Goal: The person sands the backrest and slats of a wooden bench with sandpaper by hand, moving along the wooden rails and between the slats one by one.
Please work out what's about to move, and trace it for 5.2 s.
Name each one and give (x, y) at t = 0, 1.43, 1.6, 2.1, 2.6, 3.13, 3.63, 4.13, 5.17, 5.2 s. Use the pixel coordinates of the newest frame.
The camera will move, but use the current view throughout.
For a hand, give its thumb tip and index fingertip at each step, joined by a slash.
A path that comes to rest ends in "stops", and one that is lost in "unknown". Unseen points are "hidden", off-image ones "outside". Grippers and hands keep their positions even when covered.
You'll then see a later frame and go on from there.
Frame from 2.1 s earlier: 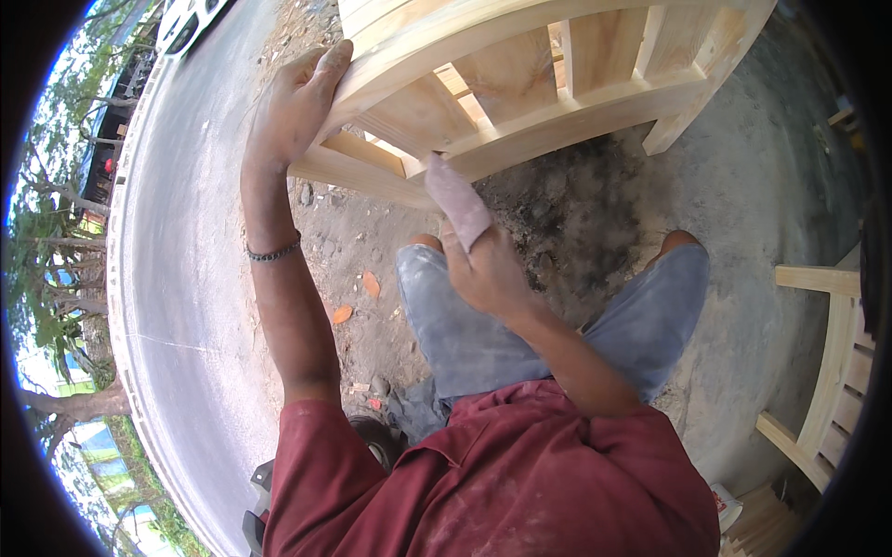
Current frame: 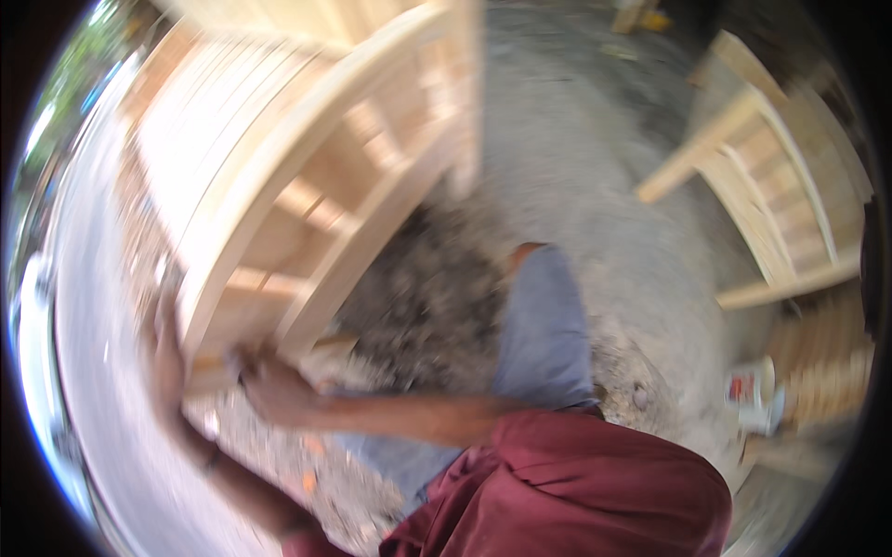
folded purple-gray sandpaper: (237, 366) (205, 382) (220, 390) (249, 359) (251, 350) (244, 350) (252, 380) (254, 371) (328, 419) (347, 406)
left hand: (173, 317)/(165, 293) (145, 316)/(134, 284) (160, 309)/(144, 283) (163, 303)/(158, 284) (167, 300)/(153, 293) (162, 298)/(150, 292) (160, 304)/(146, 292) (160, 305)/(147, 293) (149, 310)/(141, 299) (148, 310)/(140, 301)
right hand: (245, 384)/(229, 358) (223, 432)/(198, 373) (227, 432)/(202, 383) (259, 404)/(227, 344) (268, 385)/(233, 340) (267, 389)/(227, 340) (272, 407)/(231, 352) (267, 394)/(235, 349) (349, 417)/(335, 406) (377, 420)/(373, 415)

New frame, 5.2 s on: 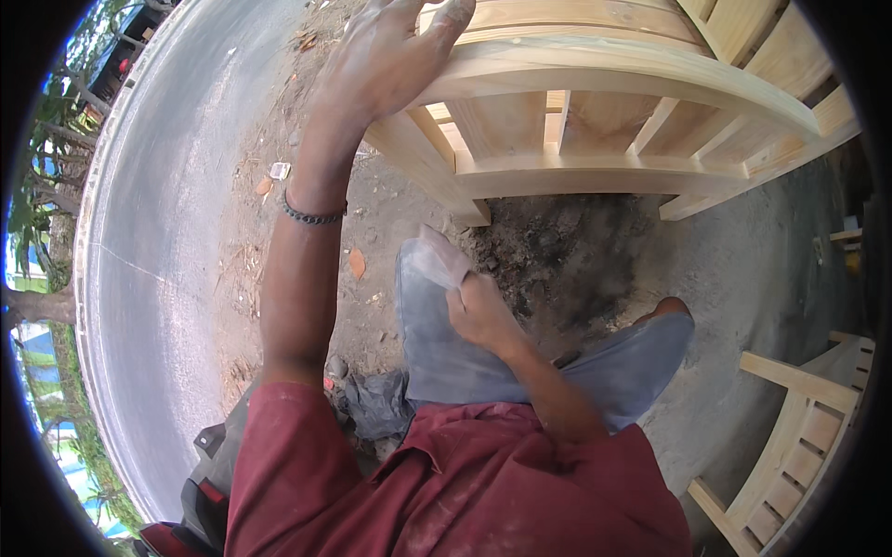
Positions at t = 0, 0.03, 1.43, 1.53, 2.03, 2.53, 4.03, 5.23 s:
folded purple-gray sandpaper: (442, 259) (461, 265) (712, 245) (656, 245) (445, 141) (432, 150) (418, 161) (409, 142)
left hand: (458, 10)/outside (459, 8)/outside (428, 210)/(441, 177) (431, 240)/(437, 203) (436, 16)/(422, 20) (431, 32)/(416, 21) (399, 4)/outside (398, 3)/outside
right hand: (461, 277)/(459, 256) (473, 301)/(469, 292) (723, 261)/(710, 248) (658, 269)/(655, 261) (425, 175)/(451, 116) (432, 192)/(442, 129) (416, 189)/(448, 128) (401, 172)/(426, 100)

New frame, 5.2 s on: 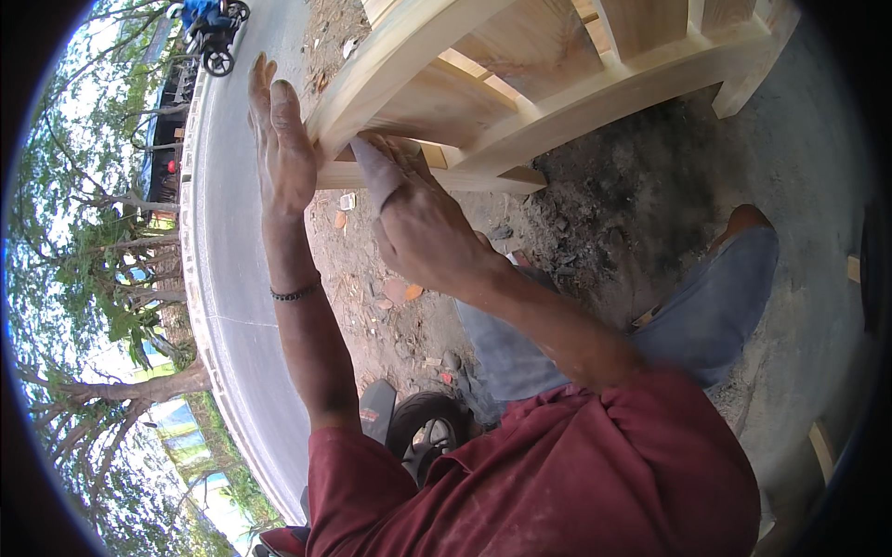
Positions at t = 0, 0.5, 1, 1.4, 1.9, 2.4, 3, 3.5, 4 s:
folded purple-gray sandpaper: (376, 170) (497, 203) (459, 212) (446, 170) (451, 155) (449, 154) (428, 184) (441, 193) (687, 206)
left hand: (273, 84)/(258, 59) (279, 84)/(299, 60) (295, 76)/(315, 56) (299, 71)/(307, 59) (323, 61)/(316, 49) (314, 72)/(307, 54) (274, 83)/(287, 53) (272, 77)/(278, 48) (470, 205)/(433, 169)
right hand: (388, 196)/(367, 129) (502, 236)/(496, 201) (464, 242)/(433, 181) (455, 194)/(419, 137) (460, 183)/(424, 127) (456, 188)/(425, 130) (426, 197)/(400, 138) (447, 221)/(416, 161) (680, 228)/(685, 212)

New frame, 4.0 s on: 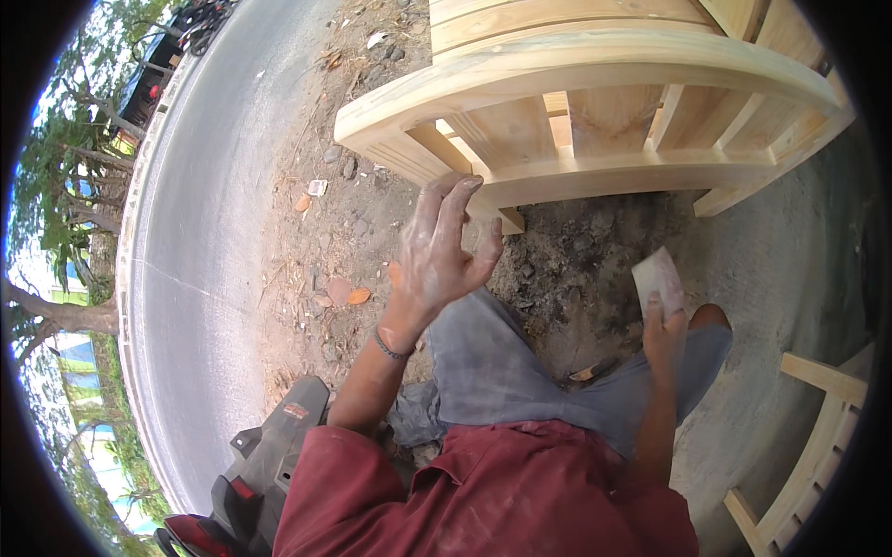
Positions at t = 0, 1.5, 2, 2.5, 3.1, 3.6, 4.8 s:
folded purple-gray sandpaper: (658, 281) (466, 132) (459, 148) (444, 151) (454, 154) (450, 149) (457, 144)
left hand: (500, 224)/(476, 179) (489, 135)/(478, 112) (474, 145)/(461, 117) (464, 146)/(479, 122) (472, 155)/(477, 136) (463, 136)/(476, 130) (474, 143)/(474, 123)
right hand: (648, 297)/(654, 286) (624, 12)/(652, 17) (613, 12)/(648, 15) (606, 15)/(646, 21) (586, 15)/(630, 26) (591, 16)/(643, 27) (606, 21)/(651, 27)

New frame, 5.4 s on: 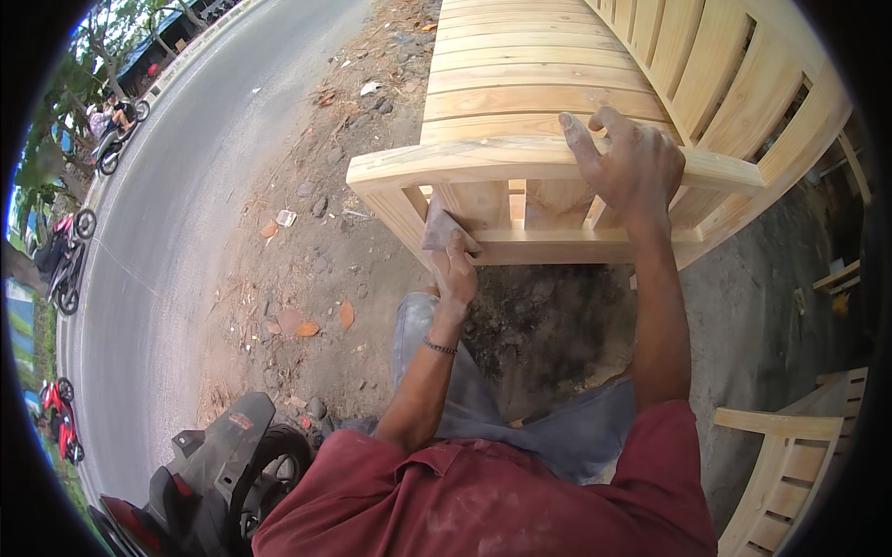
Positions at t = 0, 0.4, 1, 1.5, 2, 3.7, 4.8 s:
folded purple-gray sandpaper: (443, 227) (425, 190) (529, 301) (554, 291) (686, 88) (679, 89) (687, 73)
left hand: (440, 195)/(439, 185) (449, 196)/(447, 182) (526, 331)/(525, 284) (541, 322)/(534, 274) (501, 211)/(441, 181) (473, 204)/(438, 171) (490, 198)/(444, 156)
right hand: (566, 118)/(604, 124) (573, 115)/(608, 122) (585, 108)/(612, 118) (582, 264)/(609, 196) (688, 99)/(689, 106) (675, 96)/(691, 116) (684, 84)/(705, 79)

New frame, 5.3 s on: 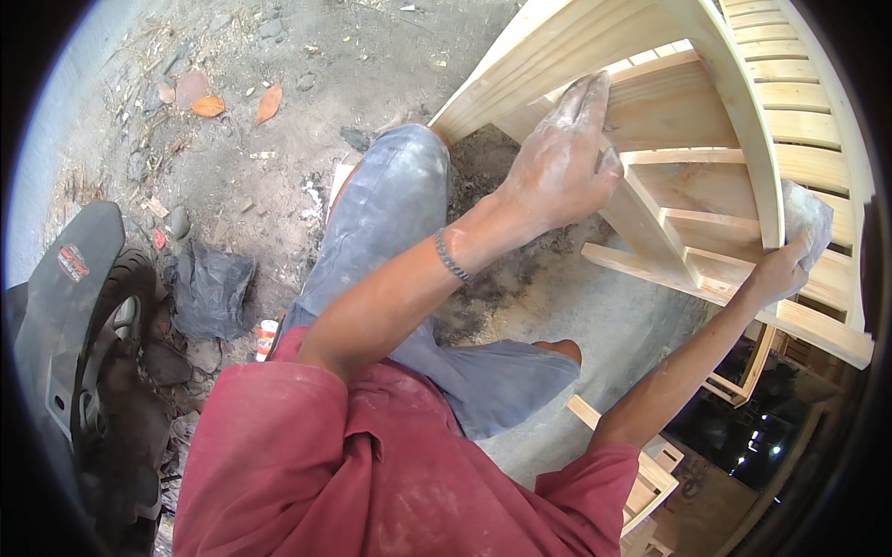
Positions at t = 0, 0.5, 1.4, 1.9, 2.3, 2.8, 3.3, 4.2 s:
folded purple-gray sandpaper: (806, 221) (797, 218) (619, 260) (662, 169) (665, 165) (678, 151) (667, 169) (694, 173)
left hand: (616, 156)/(593, 79) (580, 168)/(567, 87) (616, 259)/(620, 247) (655, 190)/(676, 149) (668, 181)/(675, 140) (688, 176)/(690, 128) (680, 188)/(690, 143) (676, 195)/(687, 153)
right hand: (806, 229)/(793, 229) (803, 225)/(782, 222) (632, 280)/(660, 255) (803, 224)/(801, 217) (792, 215)/(776, 216) (790, 210)/(772, 213) (791, 208)/(775, 210) (795, 216)/(778, 215)

